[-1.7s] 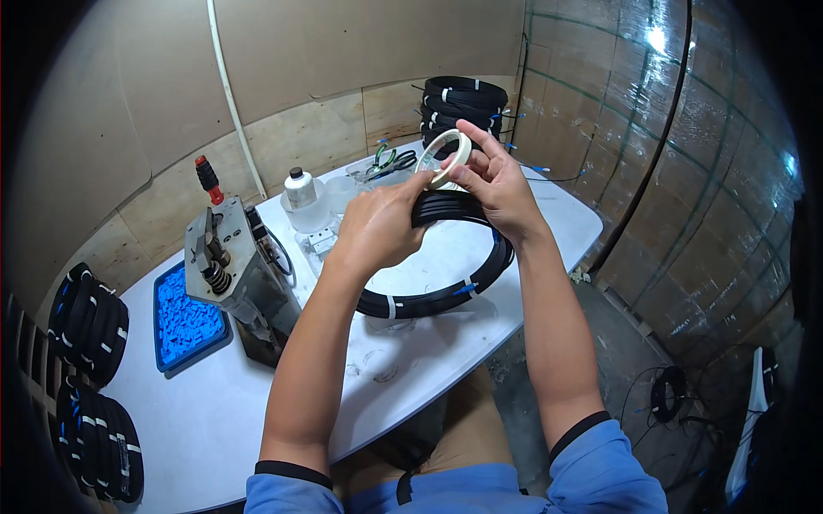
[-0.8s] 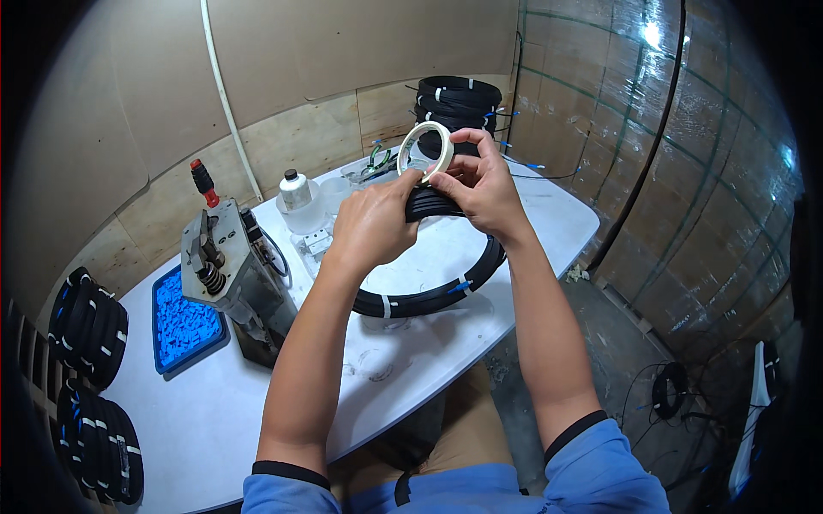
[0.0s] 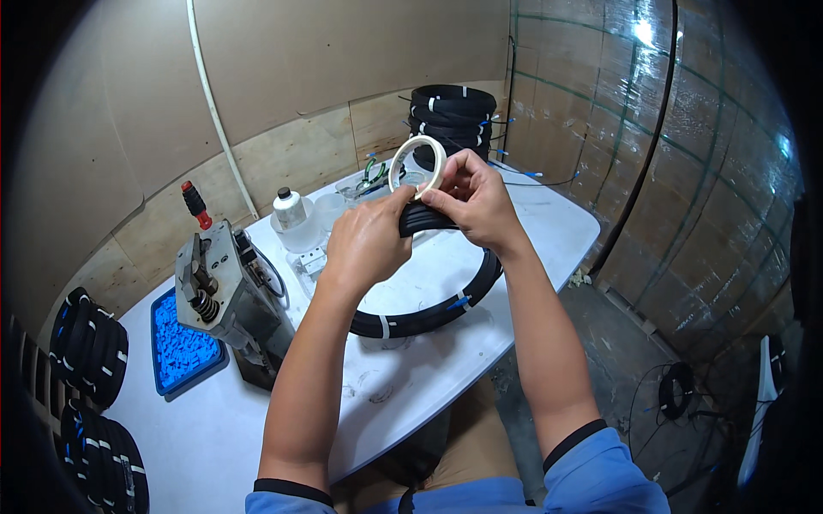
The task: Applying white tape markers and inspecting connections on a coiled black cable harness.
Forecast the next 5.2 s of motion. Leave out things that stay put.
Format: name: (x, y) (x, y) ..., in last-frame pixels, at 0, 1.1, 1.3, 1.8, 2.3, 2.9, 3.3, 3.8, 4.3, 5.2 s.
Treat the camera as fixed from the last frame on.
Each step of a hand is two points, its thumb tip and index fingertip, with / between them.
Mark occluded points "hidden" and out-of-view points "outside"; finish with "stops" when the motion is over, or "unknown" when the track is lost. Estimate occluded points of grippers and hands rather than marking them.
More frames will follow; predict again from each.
roll of white tape: (418, 167) (420, 166) (419, 165) (414, 167) (412, 167) (410, 166) (428, 162) (484, 148) (488, 252) (476, 213)
left hand: (402, 232)/(413, 194) (401, 227)/(412, 198) (396, 230)/(410, 190) (395, 230)/(407, 195) (393, 229)/(404, 198) (396, 227)/(403, 194) (395, 227)/(405, 195) (394, 220)/(394, 204) (391, 221)/(404, 192) (397, 217)/(409, 195)
right hand: (424, 193)/(443, 161) (427, 189)/(443, 160) (425, 189)/(443, 163) (428, 184)/(445, 164) (456, 150)/(442, 159) (446, 161)/(445, 160) (438, 172)/(461, 138) (500, 129)/(504, 119) (473, 210)/(456, 205) (457, 171)/(456, 173)

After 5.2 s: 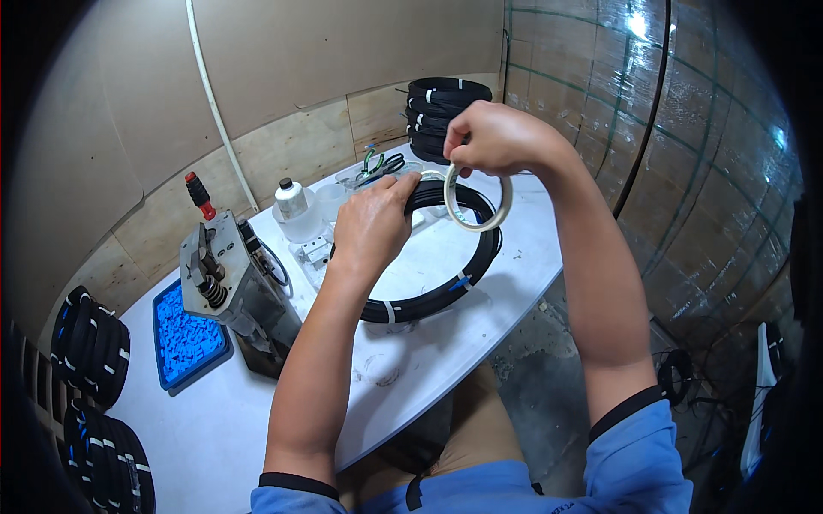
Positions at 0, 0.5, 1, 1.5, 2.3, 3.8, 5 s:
roll of white tape: (478, 197) (463, 175) (464, 177) (464, 183) (453, 217) (416, 234) (421, 229)
left hand: (402, 203)/(413, 181) (402, 207)/(414, 169) (403, 204)/(423, 171) (402, 205)/(414, 176) (402, 202)/(418, 182) (407, 215)/(405, 189) (419, 210)/(400, 188)
right hand: (459, 156)/(458, 159) (433, 164)/(434, 159) (434, 167)/(433, 159) (436, 171)/(436, 162) (439, 181)/(441, 174) (419, 210)/(419, 214) (418, 211)/(415, 222)

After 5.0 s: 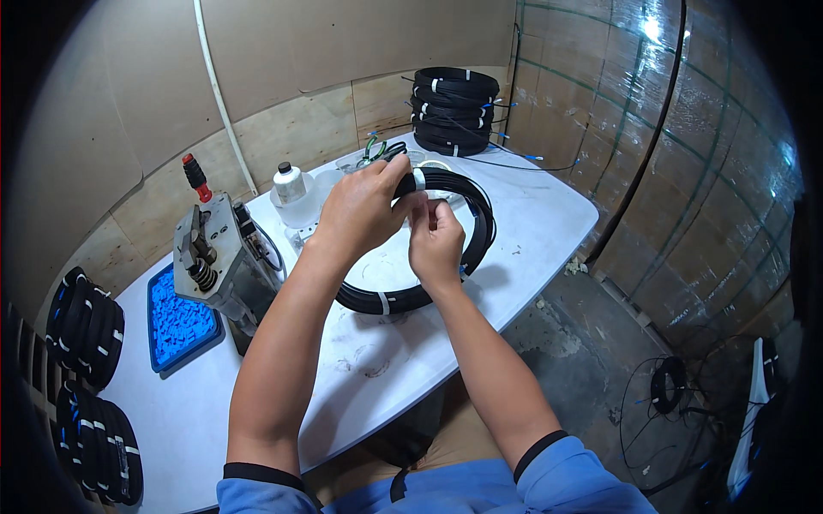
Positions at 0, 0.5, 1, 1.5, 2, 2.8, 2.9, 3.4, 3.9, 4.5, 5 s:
roll of white tape: (419, 218) (420, 218) (421, 231) (417, 228) (399, 230) (413, 201) (415, 201) (407, 143) (423, 115) (431, 236) (425, 235)
left hand: (417, 199)/(399, 175) (411, 200)/(393, 177) (396, 194)/(388, 175) (398, 202)/(389, 181) (394, 202)/(389, 181) (400, 206)/(394, 182) (400, 206)/(395, 181) (400, 204)/(395, 179) (403, 195)/(396, 175) stops
right hand: (416, 200)/(413, 211) (410, 195)/(408, 197) (454, 219)/(458, 223) (396, 160)/(400, 176) (397, 172)/(396, 188) (401, 179)/(403, 165) (401, 178)/(405, 166) (406, 139)/(419, 127) (422, 132)/(441, 114) (437, 294)/(465, 278) (434, 214)/(431, 216)

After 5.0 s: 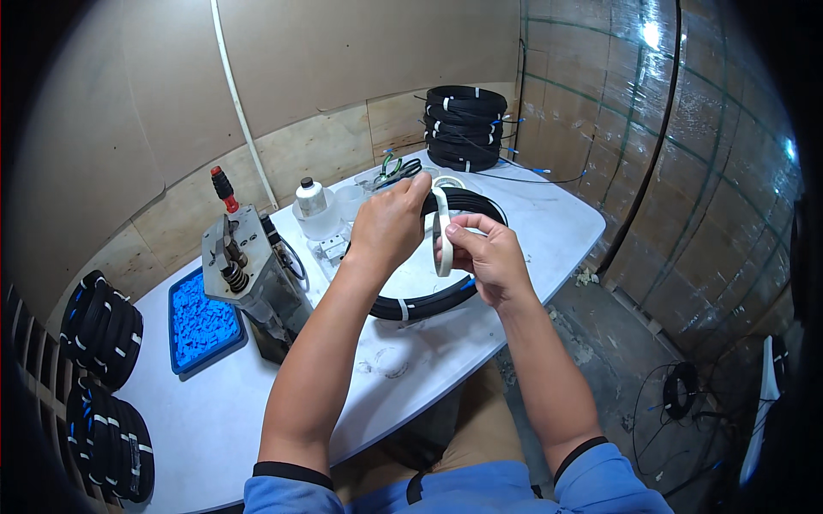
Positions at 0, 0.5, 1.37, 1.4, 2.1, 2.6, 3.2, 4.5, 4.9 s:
roll of white tape: (442, 243) (458, 253) (465, 262) (463, 264) (446, 254) (470, 248) (457, 228) (500, 187) (468, 180)
left hand: (416, 207)/(419, 191) (419, 203)/(423, 191) (425, 203)/(429, 193) (425, 204)/(430, 193) (423, 206)/(423, 193) (437, 208)/(431, 192) (458, 223)/(416, 192) (438, 211)/(413, 191) (445, 241)/(421, 210)
right hand: (450, 223)/(447, 226) (456, 223)/(449, 220) (453, 206)/(453, 225) (454, 209)/(452, 227) (445, 213)/(439, 231) (454, 234)/(461, 236) (472, 220)/(475, 194) (522, 206)/(514, 184) (473, 197)/(471, 191)

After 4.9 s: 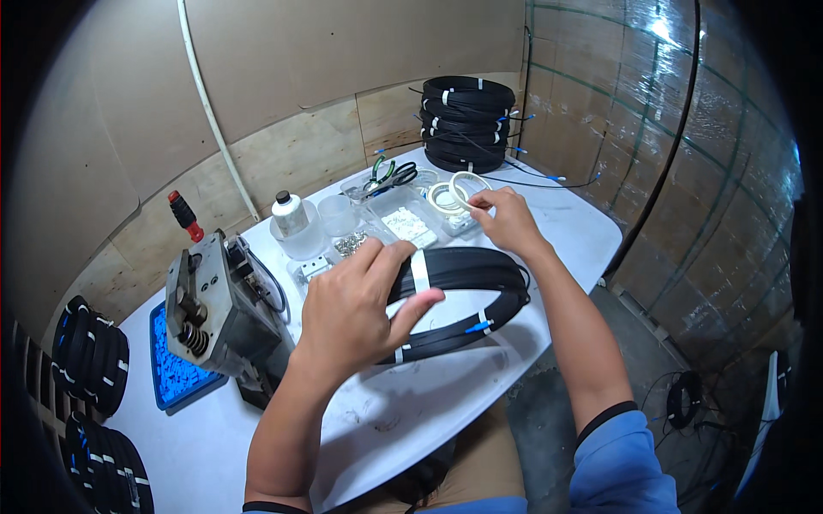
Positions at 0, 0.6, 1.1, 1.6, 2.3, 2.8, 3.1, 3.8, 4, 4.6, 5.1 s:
coiled black cable harness: (431, 306) (418, 283) (425, 293) (419, 299) (414, 296) (424, 296) (424, 296) (420, 299) (424, 295) (432, 281) (429, 280)
roll of white tape: (471, 191) (444, 188) (462, 236) stops
left hand: (440, 296)/(410, 253) (431, 281)/(398, 242) (433, 265)/(418, 226) (404, 262)/(396, 240) (407, 251)/(414, 207) (412, 246)/(422, 211) (415, 243)/(423, 209) (416, 256)/(421, 211) (409, 259)/(404, 217) (396, 231)/(385, 213) (387, 237)/(375, 225)
right hand: (476, 212)/(474, 205) (453, 200)/(454, 195) (475, 261)/(476, 231) (459, 256)/(468, 210) (466, 252)/(471, 209) (520, 244)/(473, 204) (492, 260)/(479, 198) (464, 260)/(458, 208) (475, 256)/(466, 209) (494, 230)/(482, 202) (558, 227)/(497, 215)

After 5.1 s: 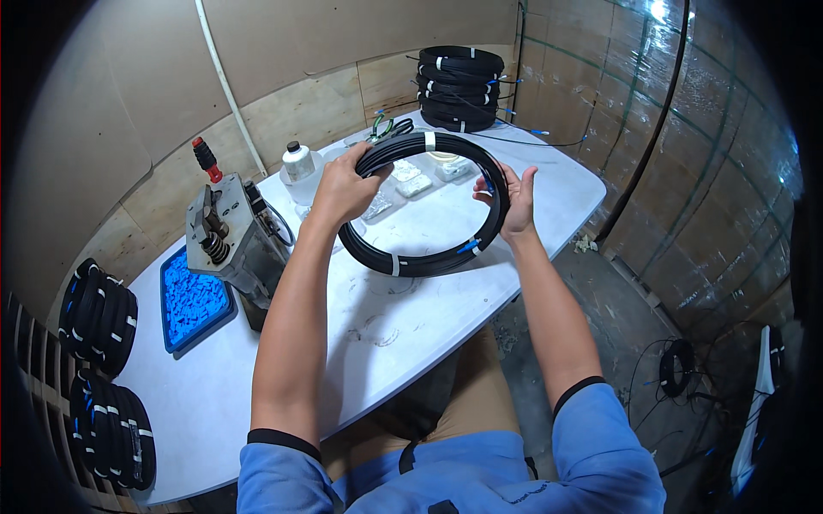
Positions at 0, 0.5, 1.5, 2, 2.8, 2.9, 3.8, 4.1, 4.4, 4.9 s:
coiled black cable harness: (423, 204) (419, 205) (432, 208) (435, 209) (431, 211) (431, 210) (413, 223) (418, 220) (426, 206) (399, 120)
left hand: (387, 166)/(377, 159) (390, 167)/(371, 167) (418, 166)/(399, 142) (414, 171)/(390, 164) (393, 173)/(383, 160) (396, 175)/(384, 158) (354, 210)/(351, 222) (359, 226)/(359, 233) (381, 234)/(375, 236) (327, 153)/(331, 150)
right hand: (535, 163)/(483, 157) (479, 158)/(467, 137) (476, 160)/(482, 141) (481, 161)/(484, 140) (464, 175)/(471, 163) (462, 175)/(470, 163) (474, 197)/(474, 209) (488, 197)/(480, 207) (498, 204)/(488, 207) (488, 124)/(472, 132)

